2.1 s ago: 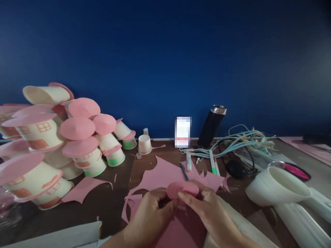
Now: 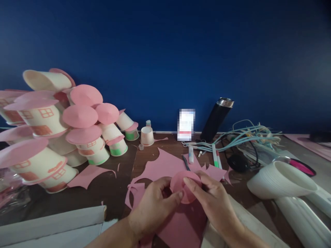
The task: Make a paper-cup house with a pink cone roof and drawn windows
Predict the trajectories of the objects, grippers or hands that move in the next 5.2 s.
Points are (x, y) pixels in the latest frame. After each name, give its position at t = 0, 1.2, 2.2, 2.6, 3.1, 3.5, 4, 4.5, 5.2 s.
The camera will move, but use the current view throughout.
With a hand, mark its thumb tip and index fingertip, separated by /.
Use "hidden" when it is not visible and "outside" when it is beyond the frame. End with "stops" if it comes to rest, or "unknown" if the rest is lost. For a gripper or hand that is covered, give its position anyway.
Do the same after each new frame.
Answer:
pink paper cone roof: (186, 186) (182, 206) (181, 190) (182, 192) (181, 193) (181, 193) (180, 193) (182, 192) (179, 196)
left hand: (182, 191)/(181, 192) (165, 188)/(175, 189) (177, 181)/(174, 190) (178, 184)/(175, 192) (177, 184)/(174, 192) (178, 184)/(174, 192) (177, 183)/(173, 192) (176, 178)/(170, 185) (178, 182)/(171, 190)
right hand: (186, 179)/(188, 187) (188, 185)/(185, 176) (185, 186)/(185, 192) (186, 185)/(182, 191) (184, 185)/(183, 195) (184, 185)/(183, 195) (185, 184)/(186, 197) (180, 195)/(184, 196) (179, 197)/(178, 198)

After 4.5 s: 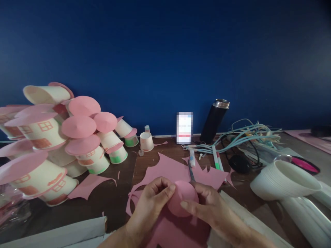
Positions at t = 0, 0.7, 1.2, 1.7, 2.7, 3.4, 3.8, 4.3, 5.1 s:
left hand: (175, 184)/(171, 192) (178, 188)/(172, 197) (171, 182)/(172, 186) (178, 190)/(184, 188) (178, 190)/(185, 193) (177, 187)/(185, 193) (175, 187)/(181, 191) (173, 185)/(176, 196) (180, 188)/(170, 199)
right hand: (181, 202)/(185, 203) (179, 204)/(179, 205) (184, 196)/(184, 206) (184, 199)/(184, 203) (183, 197)/(183, 202) (185, 196)/(184, 201) (186, 197)/(185, 202) (186, 197)/(185, 202) (184, 202)/(181, 197)

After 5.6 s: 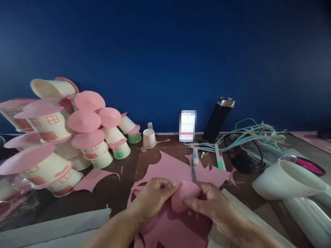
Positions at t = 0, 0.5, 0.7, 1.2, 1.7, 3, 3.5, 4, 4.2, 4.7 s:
pink paper cone roof: (185, 197) (185, 194) (182, 188) (182, 185) (183, 184) (185, 181) (183, 182) (183, 186) (179, 182) (168, 160)
left hand: (181, 179)/(175, 201) (184, 188)/(179, 192) (178, 182)/(177, 185) (177, 178)/(178, 185) (175, 178)/(176, 182) (171, 170)/(174, 179) (177, 176)/(179, 185) (173, 175)/(172, 181) (173, 177)/(171, 178) (165, 167)/(163, 166)
right hand: (183, 199)/(181, 200) (184, 203)/(181, 197) (187, 195)/(183, 196) (189, 187)/(185, 193) (191, 184)/(183, 183) (192, 185)/(190, 189) (191, 183)/(185, 183) (191, 185)/(188, 193) (190, 184)/(189, 194) (189, 183)/(187, 190)

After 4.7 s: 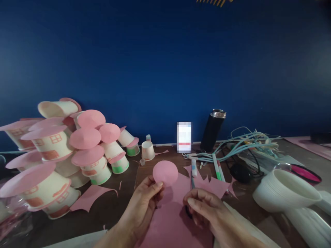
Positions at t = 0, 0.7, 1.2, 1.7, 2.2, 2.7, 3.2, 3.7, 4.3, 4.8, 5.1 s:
pink paper cone roof: (165, 174) (159, 172) (161, 176) (179, 193) (177, 195) (177, 195) (173, 190) (145, 171) (140, 177) stops
left hand: (163, 181)/(161, 180) (163, 181)/(161, 177) (163, 180)/(161, 179) (175, 197)/(175, 196) (180, 199)/(182, 193) (181, 199)/(183, 195) (175, 191)/(178, 190) (146, 169)/(143, 164) (133, 172)/(133, 162) (149, 149)/(140, 138) (152, 149)/(145, 144)
right hand: (187, 198)/(186, 205) (185, 202)/(186, 211) (184, 202)/(186, 212) (188, 194)/(188, 202) (184, 203)/(184, 207) (184, 201)/(184, 207) (185, 199)/(184, 201) (195, 187)/(192, 189) (197, 186)/(193, 189) (195, 188)/(191, 192) (193, 189)/(191, 193)

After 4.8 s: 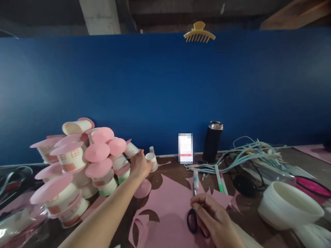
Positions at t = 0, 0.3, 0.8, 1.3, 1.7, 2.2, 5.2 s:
white paper cup: (152, 162) (153, 161) (174, 180) (172, 213) (170, 211) (169, 209) (172, 212)
left hand: (152, 161)/(144, 150) (155, 160)/(149, 156) (175, 178)/(164, 159) (177, 217)/(164, 188) (173, 216)/(160, 189) (171, 217)/(165, 192) (176, 225)/(172, 200)
right hand: (193, 200)/(191, 204) (192, 201)/(191, 205) (190, 214)/(193, 191) (184, 246)/(182, 196) (216, 176)/(212, 174) (196, 171)/(197, 171) unknown

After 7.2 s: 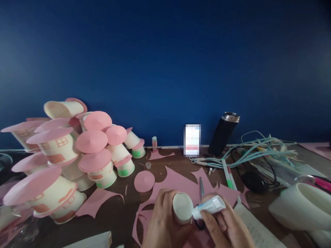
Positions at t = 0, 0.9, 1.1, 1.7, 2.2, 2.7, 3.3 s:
white and blue glue tube: (209, 207) (209, 199) stops
left hand: (182, 222)/(182, 198) (180, 227)/(180, 194) (184, 232)/(182, 196) (182, 229)/(183, 198) (183, 230)/(184, 199) (185, 231)/(185, 199) (183, 227)/(179, 193)
right hand: (204, 211)/(201, 208) (203, 195)/(206, 207) (201, 196)/(205, 209) (201, 195)/(205, 203) (203, 200)/(207, 204) (202, 203)/(205, 201) (201, 204)/(202, 194)

